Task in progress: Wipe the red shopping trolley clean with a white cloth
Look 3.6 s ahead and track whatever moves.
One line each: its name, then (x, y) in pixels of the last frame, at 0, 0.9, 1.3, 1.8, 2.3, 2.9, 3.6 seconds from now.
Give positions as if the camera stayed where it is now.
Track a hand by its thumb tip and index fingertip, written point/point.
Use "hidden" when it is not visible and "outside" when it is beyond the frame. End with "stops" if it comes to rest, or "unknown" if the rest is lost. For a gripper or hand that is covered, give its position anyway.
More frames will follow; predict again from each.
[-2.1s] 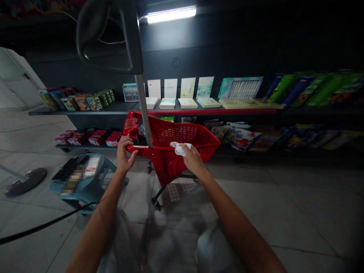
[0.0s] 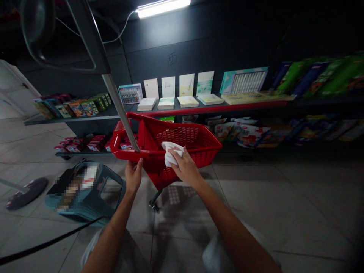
red shopping trolley: (166, 149) (165, 148) (166, 148) (168, 147) (168, 148) (165, 148) (158, 151)
white cloth: (172, 152) (174, 153) (184, 151) (184, 148) (171, 151) (178, 153) (190, 150)
left hand: (141, 159)/(138, 155) (144, 164)/(140, 162) (147, 165)/(143, 162) (151, 165)/(146, 160) (159, 162)/(149, 156) (155, 163)/(151, 162) (144, 164)/(141, 163)
right hand: (173, 162)/(169, 150) (172, 154)/(183, 137) (185, 152)/(185, 144) (186, 152)/(187, 145) (173, 155)/(173, 147) (185, 156)/(181, 148) (192, 152)/(190, 143)

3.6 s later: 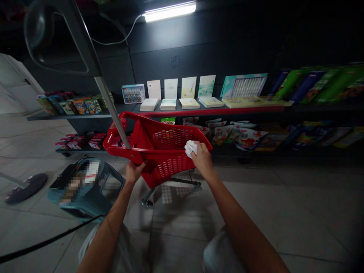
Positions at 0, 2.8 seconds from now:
white cloth: (191, 149) (160, 163)
right hand: (193, 151)/(191, 142) (159, 162)/(161, 153)

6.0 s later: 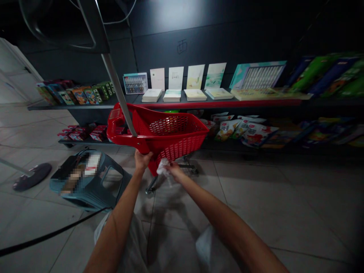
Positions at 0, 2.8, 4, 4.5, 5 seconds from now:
red shopping trolley: (158, 136) hidden (161, 145) (160, 144) (157, 144)
white cloth: (163, 167) (189, 141) (200, 158) (191, 162) (176, 171)
right hand: (158, 162)/(160, 162) (190, 147)/(188, 140) (207, 165)/(203, 157) (195, 170)/(193, 162) (177, 181)/(177, 174)

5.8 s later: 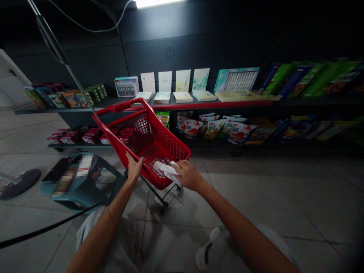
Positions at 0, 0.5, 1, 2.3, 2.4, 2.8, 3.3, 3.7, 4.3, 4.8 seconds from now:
red shopping trolley: hidden hidden hidden (156, 154) (155, 153) (153, 151) (156, 151) (155, 150) (157, 150) (160, 145)
white cloth: (167, 171) (179, 161) (178, 158) (179, 162) (180, 166) (173, 174) (176, 144) (178, 158) (176, 175) (159, 177)
right hand: (173, 174)/(170, 166) (187, 162)/(183, 159) (189, 156)/(188, 152) (183, 160)/(179, 154) (182, 167)/(177, 161) (178, 178)/(171, 174) (178, 146)/(176, 141) (181, 160)/(176, 155) (172, 186)/(164, 180) (159, 189)/(149, 183)

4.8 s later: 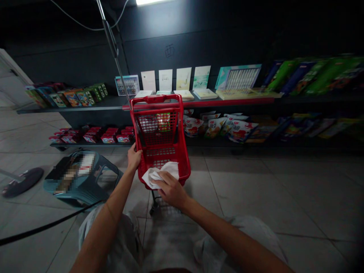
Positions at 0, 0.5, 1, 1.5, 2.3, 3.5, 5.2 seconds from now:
red shopping trolley: (160, 143) (162, 140) (163, 137) (163, 136) (163, 135) (163, 135) (163, 149)
white cloth: (159, 174) (162, 168) (180, 157) (173, 163) (150, 167) (157, 181) (146, 152)
right hand: (160, 186)/(150, 181) (169, 175)/(160, 170) (186, 165)/(179, 161) (173, 175)/(169, 172) (156, 179)/(146, 174) (162, 185)/(155, 183) (142, 150)/(146, 149)

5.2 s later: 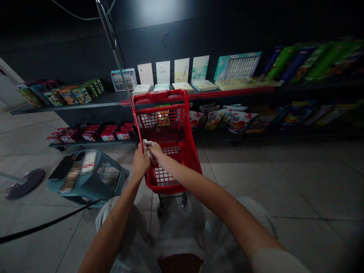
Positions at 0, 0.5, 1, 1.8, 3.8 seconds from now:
red shopping trolley: (166, 143) (165, 149) (168, 153) (170, 155) (170, 155)
white cloth: (148, 147) (144, 144) (150, 155) (159, 127) (173, 140)
left hand: (146, 153)/(143, 143) (145, 151)/(138, 141) (142, 141)/(136, 133) (143, 141)/(137, 131) (144, 142)/(140, 132)
right hand: (144, 145)/(148, 144) (139, 146)/(141, 144) (143, 149)/(146, 150) (159, 128)/(162, 124) (176, 144)/(172, 138)

